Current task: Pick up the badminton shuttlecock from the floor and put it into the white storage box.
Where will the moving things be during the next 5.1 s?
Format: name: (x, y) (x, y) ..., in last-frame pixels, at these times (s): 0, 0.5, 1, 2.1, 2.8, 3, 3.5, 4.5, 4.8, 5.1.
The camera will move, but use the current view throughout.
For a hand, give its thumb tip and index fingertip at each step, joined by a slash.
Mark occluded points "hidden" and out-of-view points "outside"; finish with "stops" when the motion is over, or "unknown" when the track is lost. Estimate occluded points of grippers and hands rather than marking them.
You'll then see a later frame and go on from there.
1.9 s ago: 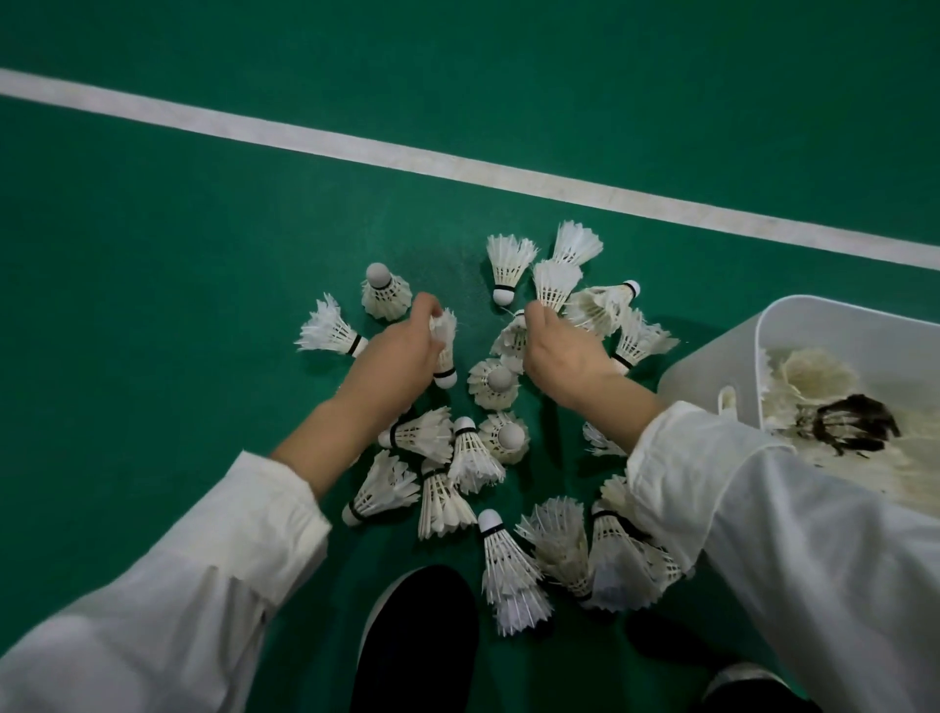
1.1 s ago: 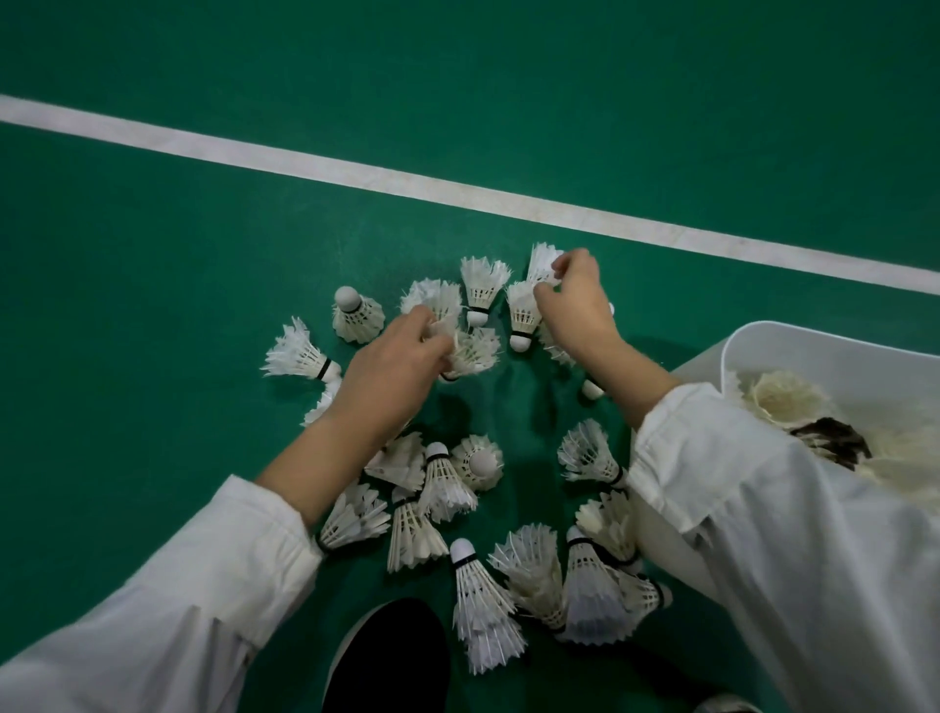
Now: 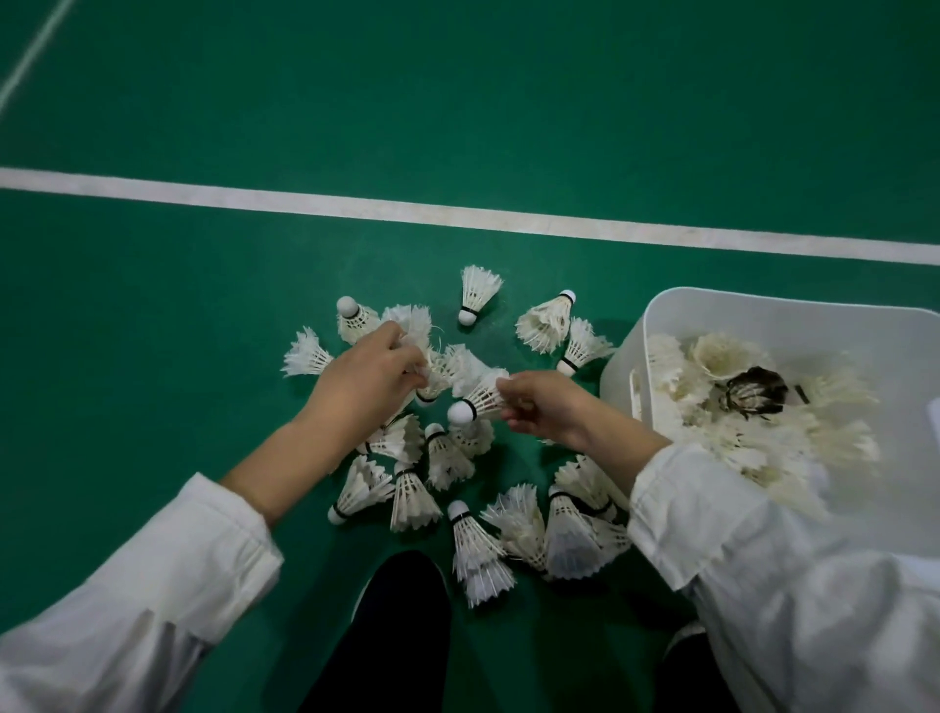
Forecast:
white feather shuttlecock: (408, 326) (586, 240) (796, 352) (810, 395) (811, 420) (800, 423) (800, 424) (820, 440) hidden hidden
white feather shuttlecock: (445, 369) (621, 311) (847, 404) (842, 463) (863, 400) (856, 390) (884, 409) hidden hidden hidden
white feather shuttlecock: (479, 395) (726, 301) (919, 442) hidden hidden hidden hidden hidden hidden hidden
white feather shuttlecock: (485, 355) (483, 381) stops
left hand: (428, 373)/(422, 367) (596, 312)/(586, 305) (817, 414)/(796, 404) (825, 448)/(808, 432) (799, 437)/(792, 431) (789, 439)/(785, 434) (785, 445)/(791, 439) (623, 400)/(607, 397) (551, 397)/(539, 398) (447, 409)/(443, 409)
right hand: (497, 386)/(499, 394) (741, 313)/(734, 328) (924, 460)/(911, 467) (874, 464)/(839, 442) (884, 433)/(869, 442) (875, 424)/(859, 423) (808, 453)/(794, 431) (828, 429)/(809, 417) (677, 383)/(659, 367) (546, 427)/(528, 409)

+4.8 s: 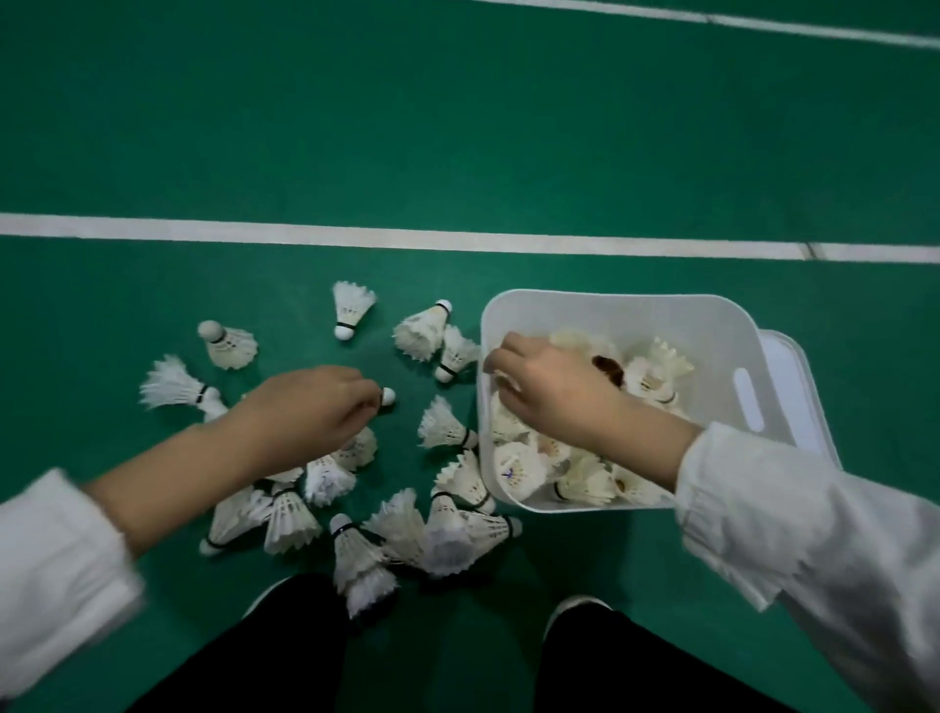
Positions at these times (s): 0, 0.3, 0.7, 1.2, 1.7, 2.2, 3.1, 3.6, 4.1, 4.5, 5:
white feather shuttlecock: (359, 393) (359, 393) (362, 384) (324, 385) (314, 426) (358, 292) (559, 311) (547, 333) (525, 386) (525, 373) (512, 399)
white feather shuttlecock: (445, 426) (435, 420) (422, 412) (407, 402) (399, 398) (506, 281) (532, 448) stops
white feather shuttlecock: (327, 478) (327, 478) (327, 478) (327, 478) (322, 481) (356, 347) (563, 361) (569, 369) (564, 417) (568, 402) (552, 422)
left hand: (383, 399)/(380, 402) (304, 423)/(304, 424) (363, 391)/(350, 387) (299, 390)/(307, 376) (293, 481)/(308, 449) (360, 319)/(349, 319) (571, 333)/(550, 344) (567, 333)/(558, 327) (495, 388)/(507, 397) (515, 383)/(521, 379) (472, 351)/(464, 351)
right hand: (494, 374)/(485, 362) (406, 430)/(392, 414) (428, 419)/(422, 414) (426, 410)/(415, 408) (424, 403)/(419, 407) (526, 289)/(520, 295) (562, 434)/(550, 419) (588, 382)/(588, 379) (567, 425)/(567, 421) (580, 400)/(579, 402) (559, 430)/(559, 430)

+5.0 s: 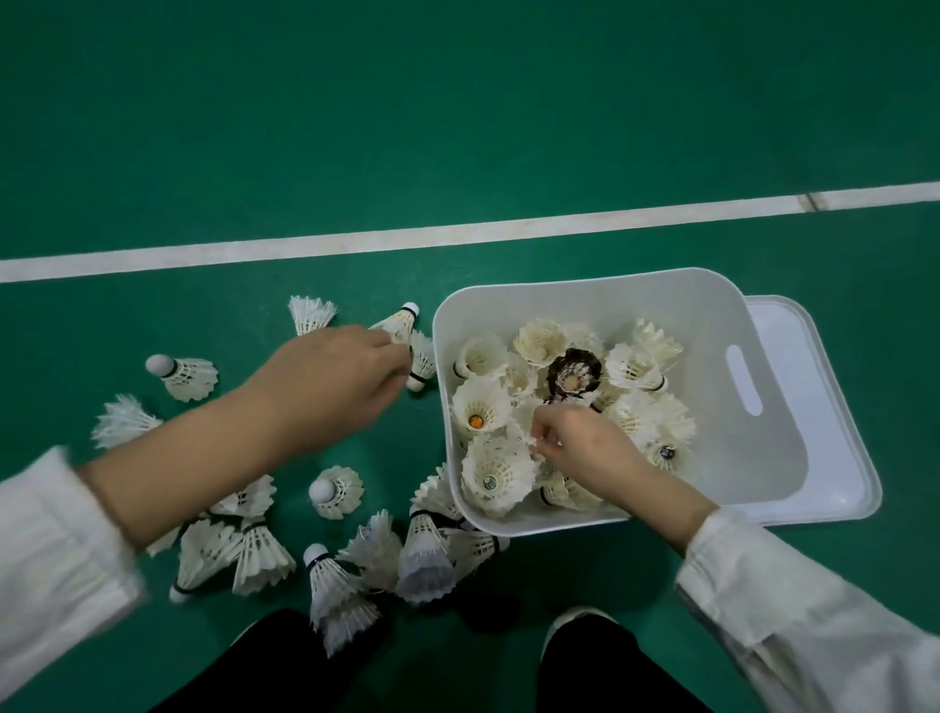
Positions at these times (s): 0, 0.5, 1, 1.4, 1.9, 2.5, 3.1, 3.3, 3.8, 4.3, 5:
white feather shuttlecock: (335, 491) (335, 491) (324, 496) (311, 443) (346, 474) (346, 342) (533, 362) hidden hidden hidden hidden
white feather shuttlecock: hidden hidden (221, 495) (246, 483) (254, 520) (291, 412) (501, 368) (518, 383) (533, 426) (597, 458) (584, 474)
white feather shuttlecock: (208, 449) (208, 449) (208, 449) (208, 449) (248, 450) (268, 333) (516, 269) (512, 303) (542, 333) (556, 350) (592, 391)
left hand: (412, 366)/(409, 366) (262, 460)/(264, 463) (191, 469)/(201, 454) (206, 534)/(227, 511) (262, 465)/(256, 422) (278, 366)/(276, 365) (520, 284)/(514, 290) (520, 319)/(520, 324) (549, 361)/(553, 356) (541, 372)/(544, 355) (581, 409)/(583, 405)
right hand: (534, 436)/(535, 436) (370, 423)/(374, 420) (305, 500)/(318, 469) (305, 448)/(309, 426) (331, 485)/(340, 452) (327, 364)/(341, 365) (530, 373)/(530, 374) (525, 389)/(524, 386) (558, 369)/(537, 353) (615, 470)/(623, 480) (627, 414)/(617, 396)

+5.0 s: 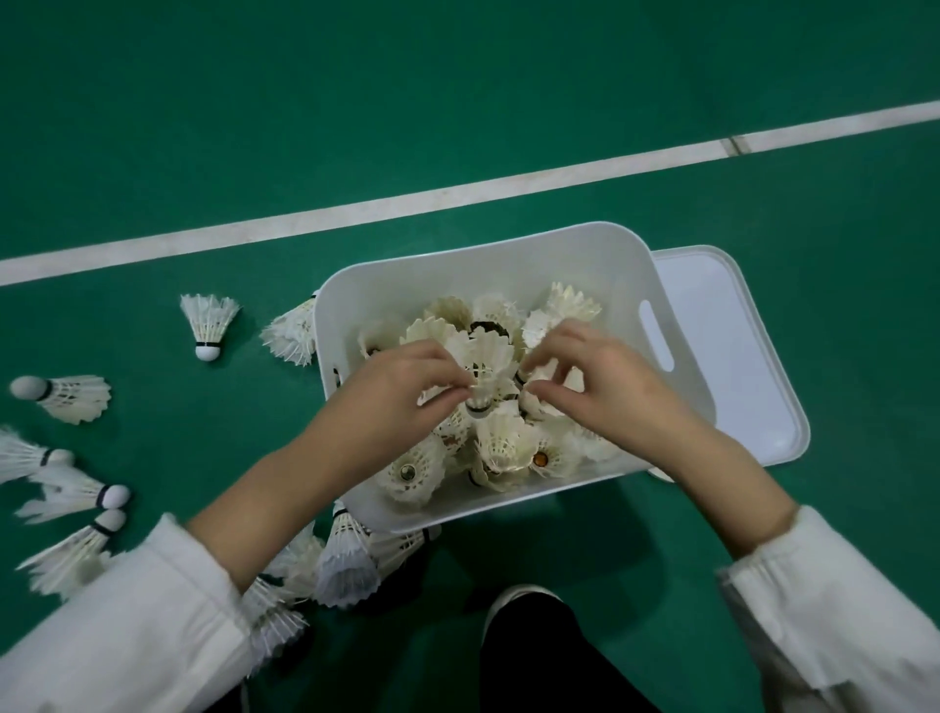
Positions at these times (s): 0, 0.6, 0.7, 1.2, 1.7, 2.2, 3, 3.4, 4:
white feather shuttlecock: (482, 365) (501, 381) (501, 380) hidden hidden hidden hidden hidden hidden
white feather shuttlecock: (209, 325) (209, 325) (209, 325) (209, 325) (213, 311) (217, 343) (195, 415) (127, 390) (91, 197)
white feather shuttlecock: (292, 334) (292, 334) (292, 334) (292, 334) (282, 333) (294, 358) (229, 426) (173, 403) (164, 260)
white feather shuttlecock: (312, 310) (312, 310) (312, 310) (312, 310) (308, 309) (326, 327) (242, 450) (255, 440) (388, 286)
left hand: (471, 386)/(477, 380) (382, 358)/(391, 354) (342, 366)/(352, 362) (227, 411)/(242, 408) (183, 346)/(185, 297) (185, 360)/(181, 345) (188, 445)/(190, 444) (116, 407)/(126, 406) (76, 247)/(76, 262)
right hand: (522, 385)/(514, 367) (495, 413)/(478, 399) (490, 415)/(478, 400) (316, 374)/(326, 372) (272, 353)/(257, 325) (294, 362)/(287, 337) (191, 491)/(232, 431) (223, 467)/(237, 405) (359, 304)/(391, 319)

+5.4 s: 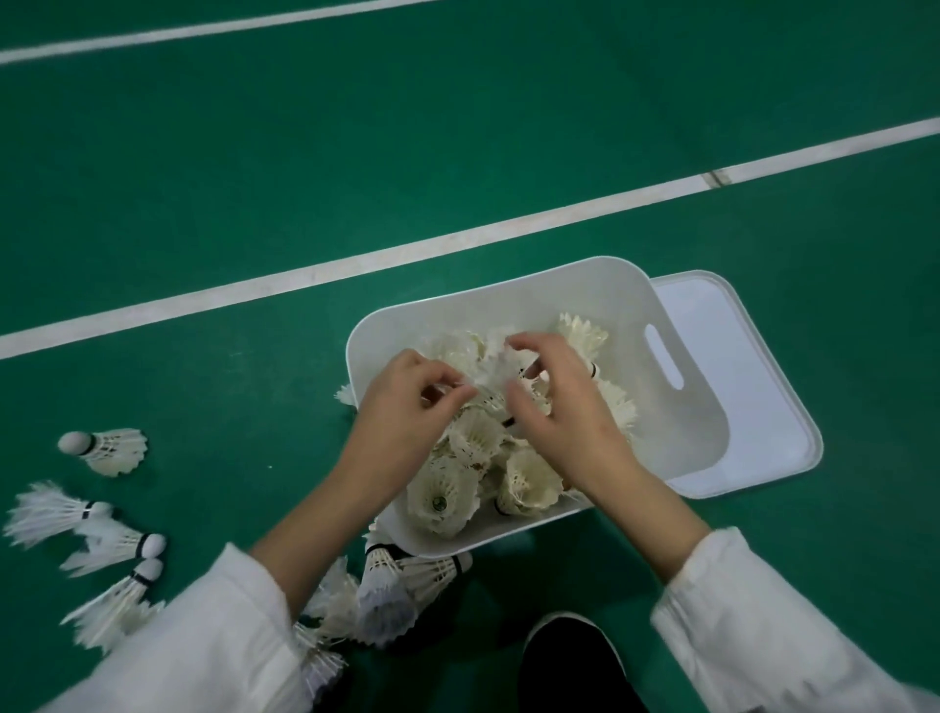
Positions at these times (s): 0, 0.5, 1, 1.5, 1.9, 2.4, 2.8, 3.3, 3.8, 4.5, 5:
white feather shuttlecock: (455, 357) (446, 384) (464, 391) (547, 421) (599, 393) (579, 411) hidden hidden hidden hidden hidden
white feather shuttlecock: (502, 376) (536, 417) (539, 456) (534, 475) (534, 475) (534, 475) hidden hidden hidden hidden hidden
white feather shuttlecock: (201, 641) (201, 641) (201, 641) (201, 641) (201, 641) (201, 641) (201, 641) (205, 635) (207, 623) (138, 611) (161, 560)
white feather shuttlecock: (331, 591) (331, 591) (331, 591) (331, 591) (331, 591) (331, 591) (331, 591) (319, 604) (274, 547) (255, 518) (253, 506)
white feather shuttlecock: (115, 604) (115, 604) (115, 604) (115, 604) (115, 604) (115, 604) (115, 604) (115, 604) (115, 604) (106, 605) (146, 553)
left hand: (477, 381)/(474, 381) (459, 413)/(461, 384) (471, 423)/(461, 416) (546, 436)/(536, 430) (458, 398)/(455, 399) (329, 433)/(331, 433) (206, 476)/(210, 477) (183, 660)/(192, 608) (168, 599)/(173, 604) (95, 613)/(104, 615) (110, 560)/(90, 536)
right hand: (504, 378)/(502, 337) (536, 429)/(568, 434) (525, 488)/(525, 457) (554, 440)/(546, 396) (612, 403)/(621, 408) (586, 393)/(578, 382) (296, 434)/(308, 429) (290, 630)/(309, 588) (255, 551)/(261, 566) (243, 525)/(248, 530) (243, 513)/(249, 519)

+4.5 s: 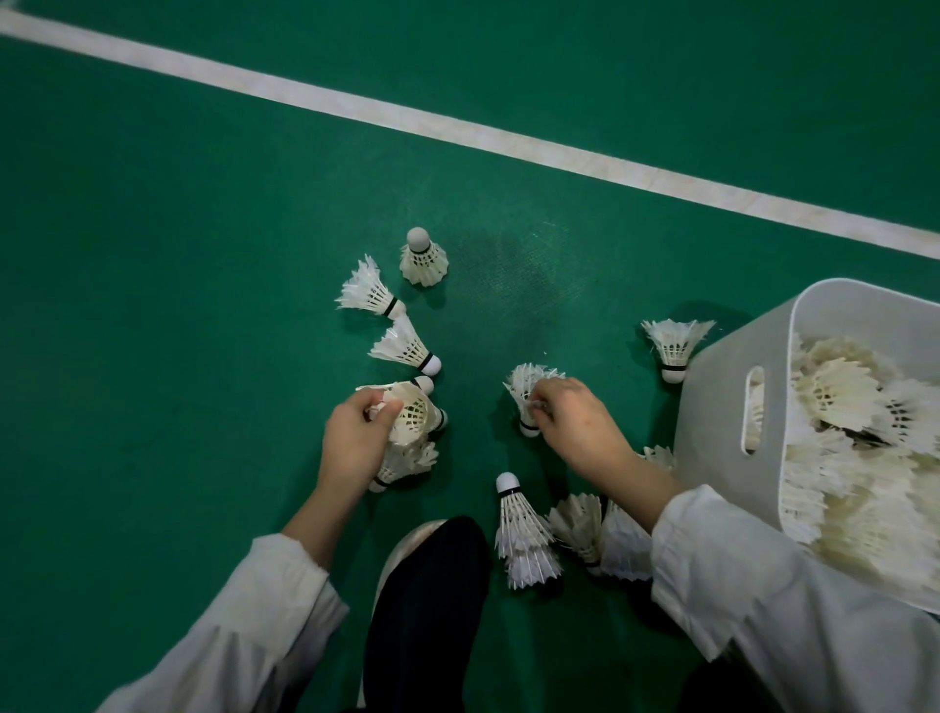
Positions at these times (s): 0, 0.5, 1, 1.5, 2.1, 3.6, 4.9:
white feather shuttlecock: (411, 415) (435, 381) (487, 377) (844, 363) (859, 395) outside outside
white feather shuttlecock: (532, 395) (538, 385) (602, 323) outside (797, 408) hidden hidden
white feather shuttlecock: (391, 394) (425, 368) (478, 357) (827, 333) (840, 371) (930, 451) outside
white feather shuttlecock: (404, 347) (409, 341) (486, 302) outside (936, 306) outside outside
left hand: (397, 401)/(399, 406) (418, 362)/(397, 329) (493, 343)/(486, 338) (913, 316)/(907, 308) (915, 355)/(905, 338) outside outside
right hand: (539, 400)/(536, 407) (548, 392)/(546, 399) (603, 333)/(600, 342) outside (796, 436)/(770, 424) outside outside

